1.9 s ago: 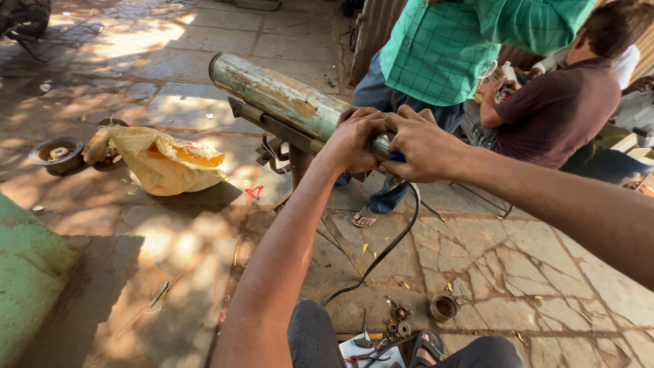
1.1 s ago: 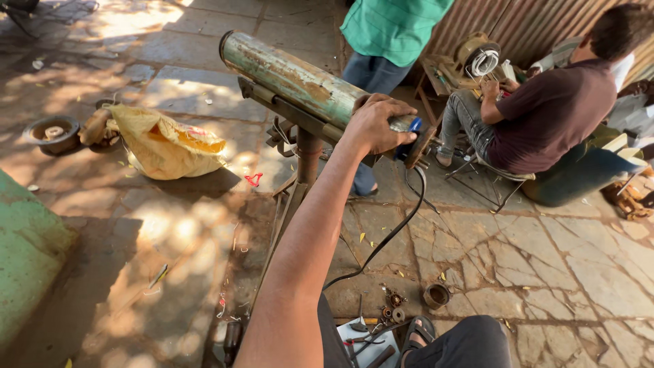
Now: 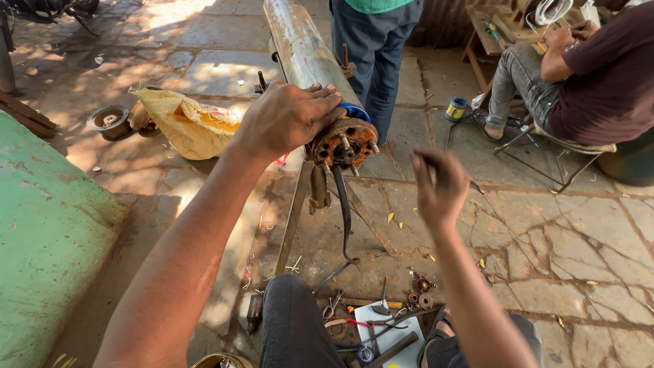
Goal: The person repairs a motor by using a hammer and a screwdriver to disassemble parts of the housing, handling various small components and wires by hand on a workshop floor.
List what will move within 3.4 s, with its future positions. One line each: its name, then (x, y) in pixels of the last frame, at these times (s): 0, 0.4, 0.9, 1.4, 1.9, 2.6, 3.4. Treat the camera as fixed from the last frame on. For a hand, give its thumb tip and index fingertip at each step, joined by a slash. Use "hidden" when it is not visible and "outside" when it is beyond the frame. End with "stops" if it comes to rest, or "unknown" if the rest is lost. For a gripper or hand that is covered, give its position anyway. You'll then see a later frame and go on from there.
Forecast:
cylindrical motor with rusty end cap: (315, 72) (310, 68) (318, 82) (339, 85) (343, 86) (347, 87) (346, 78)
left hand: (339, 113)/(340, 97) (319, 121)/(337, 89) (330, 99)/(340, 75) (352, 134)/(340, 63) (350, 128)/(338, 67) (352, 129)/(339, 77) (339, 120)/(337, 59)
right hand: (416, 161)/(416, 156) (349, 107)/(343, 91) (344, 165)/(388, 102) (385, 127)/(412, 96) (338, 143)/(401, 96) (335, 144)/(400, 99) (329, 132)/(404, 85)

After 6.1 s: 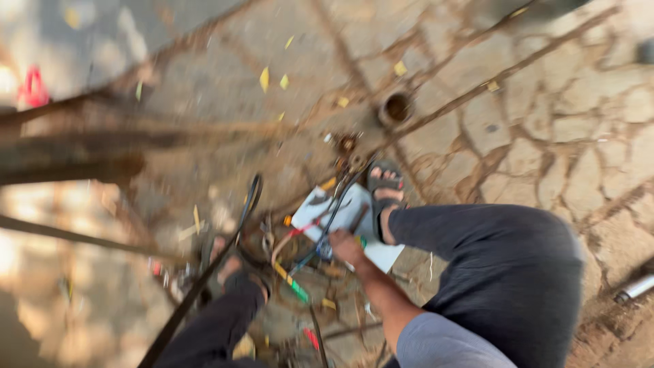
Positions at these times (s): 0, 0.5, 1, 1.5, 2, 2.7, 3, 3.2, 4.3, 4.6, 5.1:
heavy hammer: (350, 233) (377, 246) (340, 178) (292, 183) (290, 179) (454, 113) (503, 180) (525, 255) (429, 210) (410, 247) (375, 262)
steel punch rod: hidden (328, 273) (328, 273) (328, 273) (328, 273) (328, 273) (328, 273) (328, 273) (293, 313) hidden hidden
right hand: (332, 244)/(331, 238) (361, 257)/(374, 247) (328, 218)/(316, 206) (292, 232)/(297, 231) (293, 231)/(297, 229) (456, 145)/(428, 157) (514, 155)/(492, 168) (448, 169)/(438, 172) (386, 225)/(389, 235) (359, 271)/(363, 277) (331, 293)/(356, 301)

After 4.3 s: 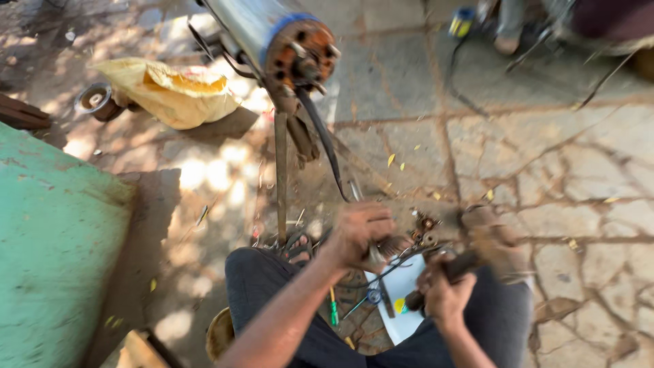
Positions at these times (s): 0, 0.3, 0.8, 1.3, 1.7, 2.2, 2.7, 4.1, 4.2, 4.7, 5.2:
heavy hammer: (475, 258) (449, 266) (429, 223) (429, 216) (523, 342) (480, 238) (459, 210) (571, 340) (526, 323) (463, 253) (460, 219)
steel punch rod: (365, 223) (340, 131) (348, 128) (347, 123) (353, 124) (378, 127) (377, 112) (366, 127) (367, 131) (351, 138) (356, 120)
left hand: (400, 235)/(380, 234) (421, 123)/(382, 141) (416, 119)/(384, 140) (418, 108)/(391, 130) (418, 110)/(390, 132) (436, 132)/(406, 141) (447, 107)/(413, 117) (420, 125)/(394, 137) (423, 131)/(397, 139) (411, 136)/(387, 149) (423, 115)/(393, 125)
right hand: (433, 253)/(433, 262) (401, 265)/(400, 275) (390, 232)/(400, 255) (389, 236)/(399, 257) (446, 275)/(448, 289) (412, 246)/(424, 265) (411, 222)/(423, 244) (449, 270)/(451, 280) (435, 257)/(437, 269) (399, 246)/(406, 260) (403, 228)/(410, 240)

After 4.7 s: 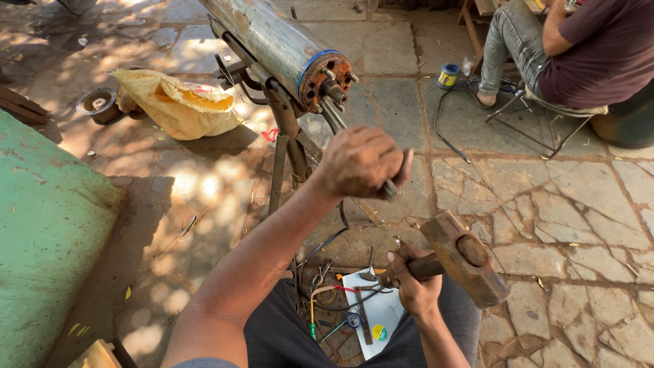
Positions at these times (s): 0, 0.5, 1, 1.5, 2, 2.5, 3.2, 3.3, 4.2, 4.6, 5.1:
heavy hammer: (450, 262) (449, 225) (543, 305) (541, 282) (557, 288) (423, 232) (373, 303) (376, 299) (368, 317) stops
steel punch rod: (358, 145) (365, 129) (375, 118) (329, 83) (330, 83) (307, 186) (332, 282) (331, 286) (350, 282) stops
handful of small nuts and bolts: hidden hidden hidden hidden hidden hidden (408, 214) (408, 214) (408, 214) (411, 214) (421, 229)
left hand: (406, 151)/(384, 163) (419, 132)/(391, 141) (425, 125)/(404, 130) (355, 72)/(350, 86) (349, 62)/(353, 67) (296, 163)/(306, 174) (333, 292)/(327, 289) (333, 297)/(326, 293) (354, 268)/(353, 269) (353, 266)/(353, 268) (355, 259)/(354, 261)
right hand: (390, 255)/(396, 269) (396, 236)/(402, 247) (436, 242)/(438, 254) (478, 228)/(463, 241) (515, 208)/(493, 220) (404, 228)/(408, 234) (374, 295)/(386, 296) (384, 277)/(389, 276) (390, 240)/(396, 239) (401, 227)/(403, 225) (412, 246)/(412, 240)

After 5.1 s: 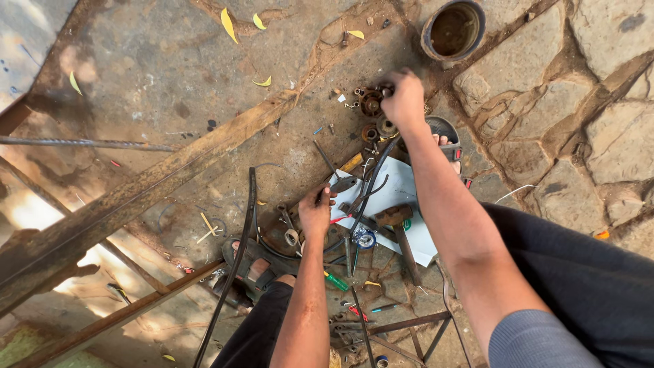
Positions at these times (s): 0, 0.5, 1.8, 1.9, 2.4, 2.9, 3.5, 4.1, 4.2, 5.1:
handful of small nuts and bolts: (386, 90) (344, 131) (284, 223) (287, 246) (306, 311) (238, 346) outside outside outside outside
left hand: (328, 188)/(328, 185) (325, 131)/(338, 134) (296, 203)/(307, 205) (299, 228)/(308, 233) (319, 300)/(322, 302) (239, 292)/(254, 278) outside outside outside (309, 340)/(319, 341)
right hand: (389, 91)/(382, 81) (360, 118)/(358, 107) (348, 63)/(356, 49) (350, 75)/(349, 63) (346, 52)/(349, 49) (246, 305)/(248, 289) outside outside/(319, 339) (315, 365)/(307, 332) (314, 267)/(312, 243)

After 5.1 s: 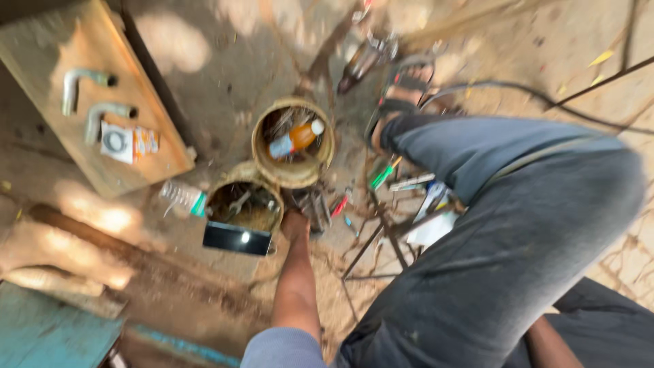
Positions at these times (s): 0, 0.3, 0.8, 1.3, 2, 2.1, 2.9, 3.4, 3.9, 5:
long screwdriver with dark green handle: hidden (323, 226) (537, 367) outside outside outside outside outside outside outside
handful of small nuts and bolts: (538, 267) (550, 265) (476, 313) (557, 287) (596, 317) (600, 315) (610, 321) outside outside outside
left hand: (302, 206)/(298, 216) (327, 237)/(318, 242) (516, 310)/(516, 303) (574, 271)/(576, 283) (622, 288)/(608, 310) (619, 283)/(615, 307) (625, 297)/(643, 312) outside outside outside
right hand: (482, 250)/(492, 247) (529, 254)/(540, 250) outside/(527, 337) outside outside outside outside outside outside outside

